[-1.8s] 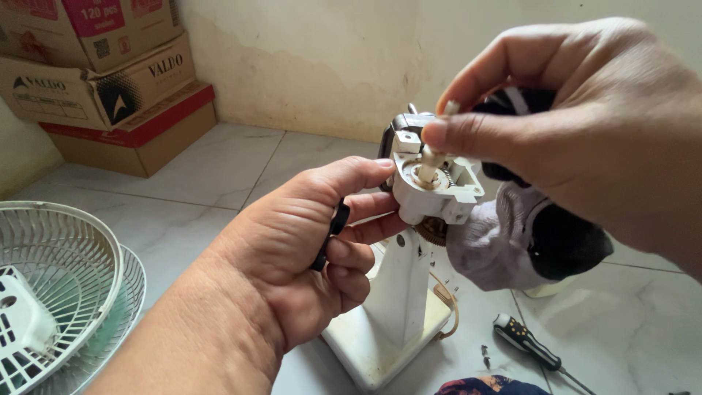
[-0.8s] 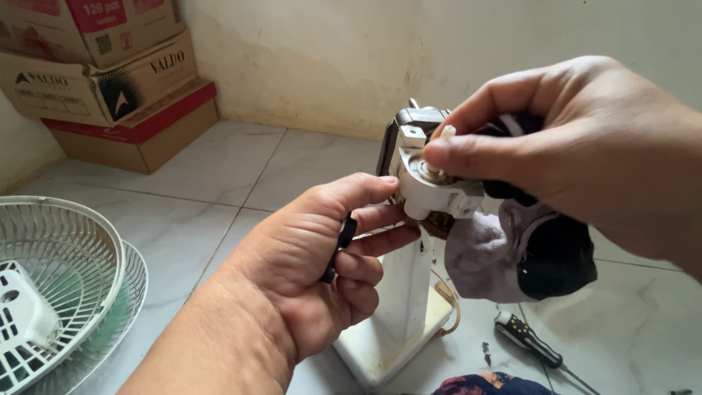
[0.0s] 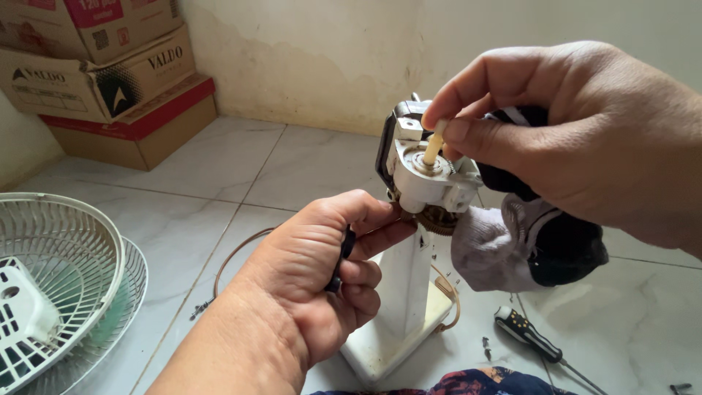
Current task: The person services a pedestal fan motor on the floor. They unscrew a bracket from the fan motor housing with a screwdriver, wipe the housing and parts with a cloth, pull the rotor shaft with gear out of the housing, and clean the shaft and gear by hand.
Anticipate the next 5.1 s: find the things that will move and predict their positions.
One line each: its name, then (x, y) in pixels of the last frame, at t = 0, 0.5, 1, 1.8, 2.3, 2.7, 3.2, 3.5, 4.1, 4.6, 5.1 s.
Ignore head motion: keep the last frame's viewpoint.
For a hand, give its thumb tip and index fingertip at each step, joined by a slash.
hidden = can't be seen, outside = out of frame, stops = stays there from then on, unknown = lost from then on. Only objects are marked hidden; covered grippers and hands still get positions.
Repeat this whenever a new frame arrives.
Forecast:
white plastic splined shaft: (431, 156) (432, 159) (433, 157) (436, 147) (436, 146) (445, 132) (546, 50) (580, 36) (588, 88) (567, 165) (540, 161)
cream plastic gear wheel: (428, 166) (430, 166) (431, 165) (432, 159) (432, 157) (448, 124) (562, 50) (579, 45) (580, 87) (566, 136) (540, 138)
black plastic cover plate: (342, 257) (342, 254) (338, 254) (336, 250) (332, 249) (332, 250) (329, 255) (325, 257) (319, 264) (305, 260) (307, 239)
grey and black sock cloth: (526, 239) (525, 238) (524, 237) (540, 236) (537, 240) (547, 219) (581, 220) (582, 225) (581, 246) (562, 270) (555, 268)
left hand: (380, 207)/(383, 212) (379, 199)/(383, 210) (377, 193)/(386, 202) (378, 188)/(384, 198) (375, 182)/(382, 196) (374, 184)/(385, 195) (373, 189)/(382, 198) (367, 192)/(374, 206) (362, 194)/(381, 207) (356, 187)/(377, 200) (352, 159)/(364, 174)
right hand: (449, 137)/(438, 128) (440, 141)/(446, 126) (443, 130)/(449, 120) (447, 110)/(444, 100) (449, 119)/(442, 104) (465, 72)/(464, 63) (580, 47)/(551, 87) (591, 57)/(570, 82) (603, 95)/(549, 100) (578, 105)/(526, 112) (555, 125)/(506, 136)

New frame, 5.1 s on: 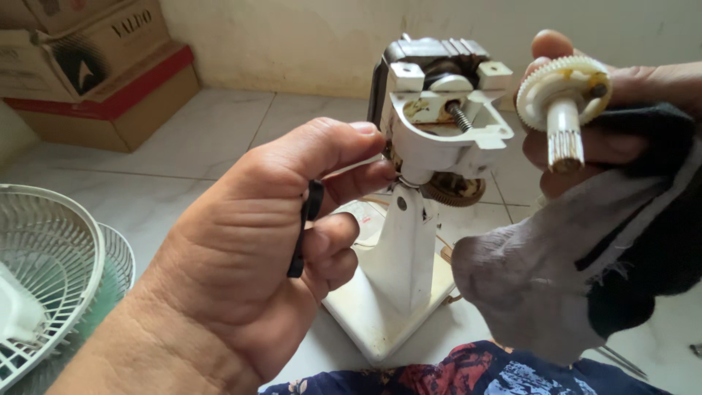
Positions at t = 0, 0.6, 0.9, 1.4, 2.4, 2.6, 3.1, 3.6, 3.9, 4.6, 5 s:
white plastic splined shaft: (563, 118) (557, 92) (525, 97) (424, 227) (308, 294) (304, 295) (273, 294) (315, 305) (407, 331) (512, 314) (528, 304)
cream plastic gear wheel: (563, 92) (562, 82) (542, 82) (446, 207) (317, 281) (311, 281) (281, 281) (315, 290) (403, 315) (507, 304) (523, 295)
black plastic cover plate: (305, 227) (336, 181) (355, 154) (309, 264) (289, 322) (284, 322) (284, 322) hidden hidden hidden hidden
grey and black sock cloth: (587, 241) (603, 271) (603, 255) (579, 388) (332, 347) (326, 343) (301, 327) stops
screwdriver with black and grey handle: (616, 358) (616, 358) (616, 358) (616, 358) (616, 358) (616, 358) (616, 358) (616, 358) (616, 358) (540, 291) (548, 277)
left hand: (351, 131)/(365, 147) (383, 115)/(396, 147) (360, 66)/(385, 140) (289, 240)/(287, 249) (277, 316)/(268, 314) (267, 275)/(272, 282) (270, 260)/(280, 275) (304, 271)/(319, 279) (396, 292)/(400, 298) (509, 283)/(505, 297) (525, 272)/(524, 287)
right hand: (582, 76)/(523, 93) (582, 85)/(545, 120) (576, 64)/(539, 92) (492, 180)/(453, 187) (330, 256)/(327, 256) (321, 256)/(315, 253) (298, 256)/(302, 256) (345, 285)/(343, 265) (456, 296)/(453, 281) (514, 333)/(519, 297) (518, 319)/(525, 293)

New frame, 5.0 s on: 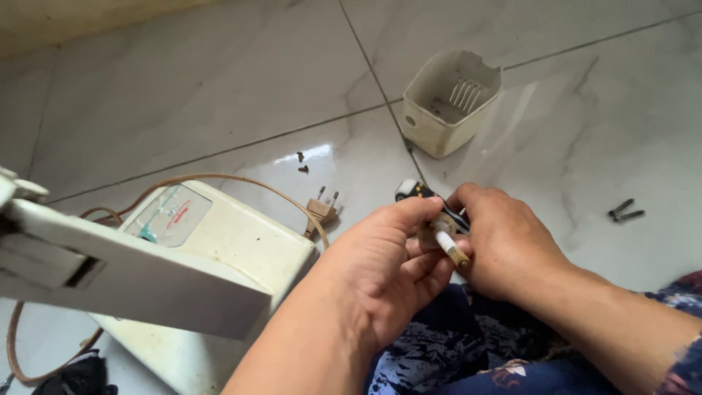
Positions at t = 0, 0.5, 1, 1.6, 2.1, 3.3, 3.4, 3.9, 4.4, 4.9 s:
white plastic splined shaft: (445, 240) (418, 276) outside outside outside outside outside outside outside outside
cream plastic gear wheel: (438, 230) (392, 245) outside outside outside outside outside outside outside outside
screwdriver with black and grey handle: (450, 215) (450, 96) hidden hidden hidden hidden hidden hidden hidden hidden
left hand: (433, 201)/(439, 217) (381, 188)/(406, 216) outside outside outside outside outside outside unknown
right hand: (451, 242)/(455, 207) (432, 124)/(442, 132) unknown

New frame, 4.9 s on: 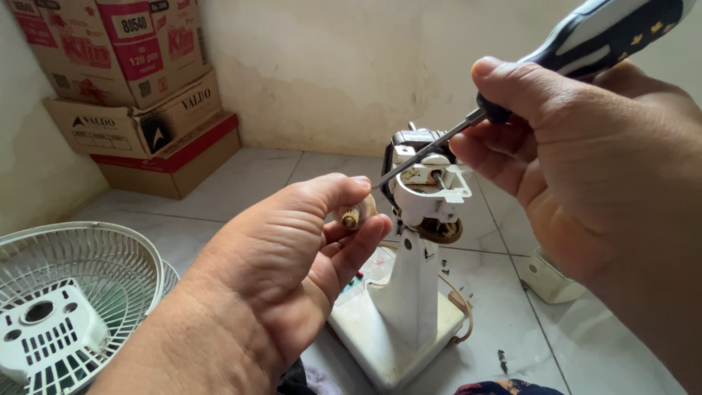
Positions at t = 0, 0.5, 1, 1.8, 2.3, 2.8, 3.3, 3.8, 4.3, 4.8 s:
white plastic splined shaft: (352, 215) (351, 210) (363, 185) (366, 184) (356, 178) (326, 145) (356, 98) (415, 104) (414, 111) (491, 122)
cream plastic gear wheel: (358, 207) (362, 209) (372, 179) (374, 178) (369, 171) (342, 135) (379, 92) (433, 94) (433, 101) (509, 107)
screwdriver with black and grey handle: (543, 68) (564, 88) (592, 111) (596, 115) (659, 139) (601, 270) (576, 347) (571, 388) (568, 393) outside
left hand: (361, 182)/(362, 200) (357, 183)/(360, 200) (355, 155)/(371, 170) (355, 151)/(378, 164) (346, 151)/(374, 163) (326, 105)/(337, 124) (374, 57)/(382, 85) (419, 54)/(420, 86) (417, 71)/(417, 99) (493, 75)/(487, 100)
right hand: (495, 65)/(501, 79) (518, 76)/(519, 94) (555, 90)/(555, 117) (560, 90)/(560, 116) (627, 106)/(629, 134) (595, 249)/(604, 266) (557, 330)/(558, 348) (546, 378)/(556, 393) unknown

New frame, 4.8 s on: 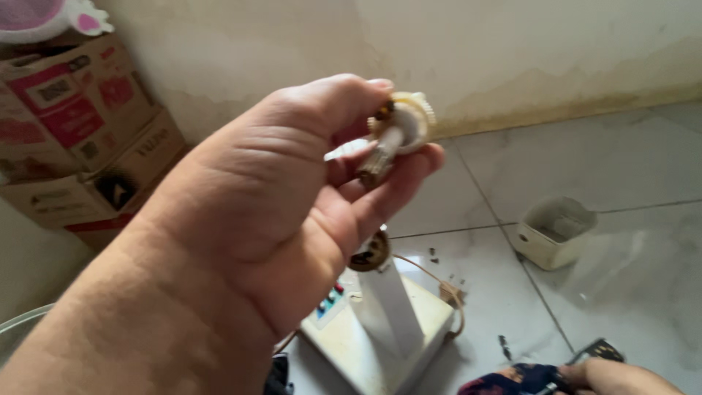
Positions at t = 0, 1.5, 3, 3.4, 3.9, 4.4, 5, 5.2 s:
white plastic splined shaft: (391, 140) (533, 172) (368, 148) (362, 157) (357, 171) (356, 172) stops
cream plastic gear wheel: (404, 121) (559, 153) (371, 124) (364, 135) (356, 150) stops
screwdriver with black and grey handle: (592, 357) (572, 346) stops
left hand: (375, 93)/(381, 117) (550, 119)/(562, 142) (316, 181)/(346, 184) (339, 190)/(362, 191) (331, 173)/(362, 181) (328, 183)/(353, 192) (328, 169)/(347, 185) (321, 176)/(337, 196)
right hand: (563, 370)/(568, 380) (595, 115)/(564, 143) (366, 92)/(377, 102) (355, 105)/(363, 112) (347, 122)/(353, 129) (351, 122)/(348, 128) stops

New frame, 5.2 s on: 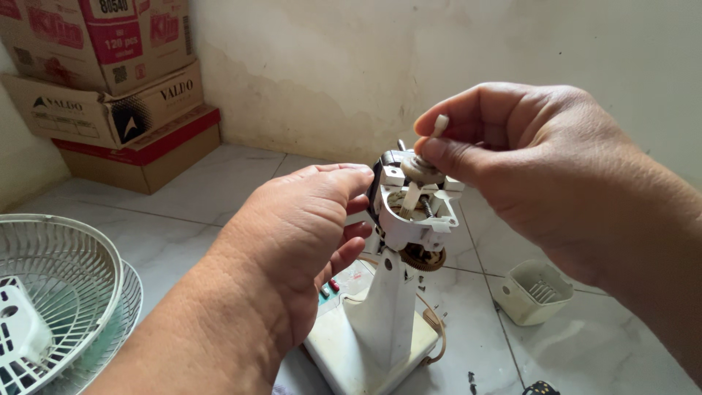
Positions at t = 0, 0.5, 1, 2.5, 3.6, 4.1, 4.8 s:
white plastic splined shaft: (415, 190) (416, 191) (415, 194) (438, 99) (461, 120) (467, 129) (480, 131)
cream plastic gear wheel: (422, 170) (423, 171) (423, 175) (464, 102) (431, 89) (380, 103) (388, 104)
left hand: (382, 178)/(390, 200) (364, 182)/(376, 192) (394, 201)/(411, 210) (498, 124)/(429, 66) (448, 105)/(413, 65) (381, 113)/(383, 109) (358, 96)/(377, 103)
right hand: (431, 145)/(420, 141) (433, 149)/(420, 143) (436, 150)/(423, 139) (490, 107)/(460, 120) (505, 115)/(480, 134) (524, 114)/(507, 122) (538, 105)/(511, 100)

